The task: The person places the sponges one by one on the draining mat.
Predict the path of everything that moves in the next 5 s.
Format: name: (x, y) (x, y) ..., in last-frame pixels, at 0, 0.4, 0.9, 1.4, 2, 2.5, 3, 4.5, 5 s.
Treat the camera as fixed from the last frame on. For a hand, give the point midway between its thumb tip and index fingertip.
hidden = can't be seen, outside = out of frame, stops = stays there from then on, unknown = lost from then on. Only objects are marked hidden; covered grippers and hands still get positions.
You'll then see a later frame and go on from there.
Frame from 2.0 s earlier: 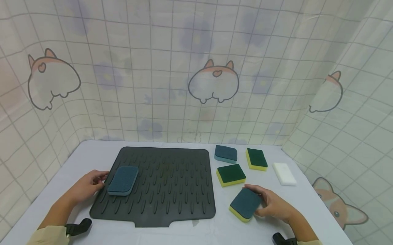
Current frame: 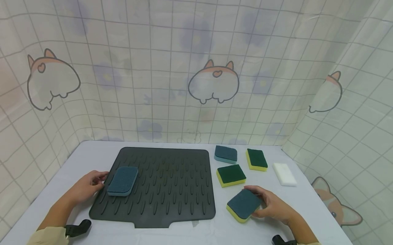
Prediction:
blue and yellow sponge: (244, 206) (243, 206) (244, 206) (245, 205) (245, 204) (243, 203) (240, 200) (219, 193) (213, 190)
right hand: (245, 196) (245, 197) (245, 197) (246, 196) (247, 196) (245, 195) (242, 193) (223, 186) (217, 183)

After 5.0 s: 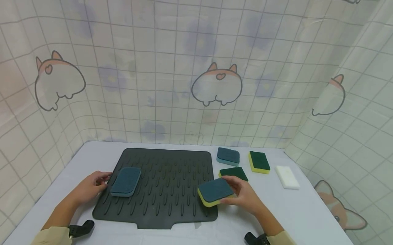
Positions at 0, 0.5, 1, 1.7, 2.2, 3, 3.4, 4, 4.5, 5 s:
blue and yellow sponge: (216, 192) (209, 191) (201, 188) (188, 185) (181, 184) (169, 181) (166, 178) (165, 180) (166, 179) (165, 182)
right hand: (220, 185) (213, 183) (206, 182) (194, 179) (187, 177) (175, 175) (172, 173) (172, 174) (173, 175) (175, 180)

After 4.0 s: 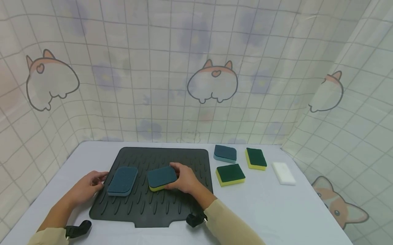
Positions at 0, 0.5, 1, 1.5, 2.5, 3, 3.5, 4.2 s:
blue and yellow sponge: (162, 178) (163, 177) (162, 181) (163, 183) (157, 183) (155, 183) (152, 182) (151, 182)
right hand: (169, 172) (170, 173) (173, 178) (172, 180) (163, 184) (161, 188) (158, 190) (164, 187)

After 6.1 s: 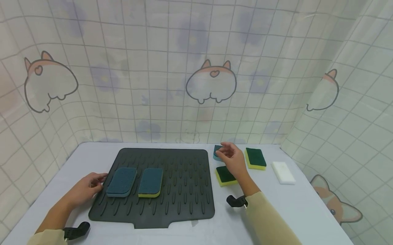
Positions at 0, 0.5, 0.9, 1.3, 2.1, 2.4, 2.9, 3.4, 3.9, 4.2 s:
blue sponge: (223, 153) (223, 153) (223, 153) (224, 153) (224, 153) (224, 153) (224, 152) (220, 153) (217, 154) (214, 157)
right hand: (217, 147) (220, 147) (224, 148) (225, 150) (226, 151) (226, 151) (227, 150) (223, 150) (219, 153) (217, 155)

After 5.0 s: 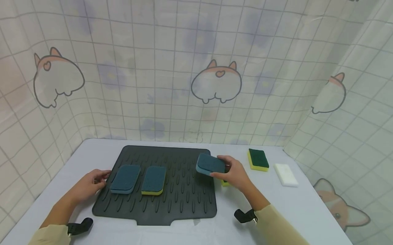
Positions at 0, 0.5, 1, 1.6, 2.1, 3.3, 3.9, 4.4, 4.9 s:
blue sponge: (211, 165) (208, 171) (204, 177) (199, 182) (198, 182) (198, 182) (198, 184) (196, 183) (195, 181)
right hand: (213, 163) (210, 169) (207, 174) (202, 179) (201, 179) (202, 181) (204, 186) (201, 186) (198, 183)

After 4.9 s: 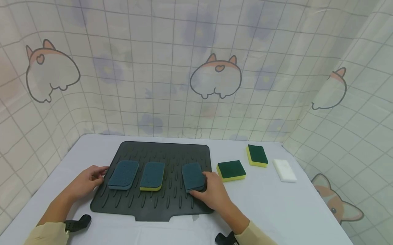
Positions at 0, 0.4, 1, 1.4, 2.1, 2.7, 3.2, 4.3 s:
right hand: (197, 180) (195, 180) (193, 182) (194, 182) (203, 178) (224, 173) (241, 169) (272, 167)

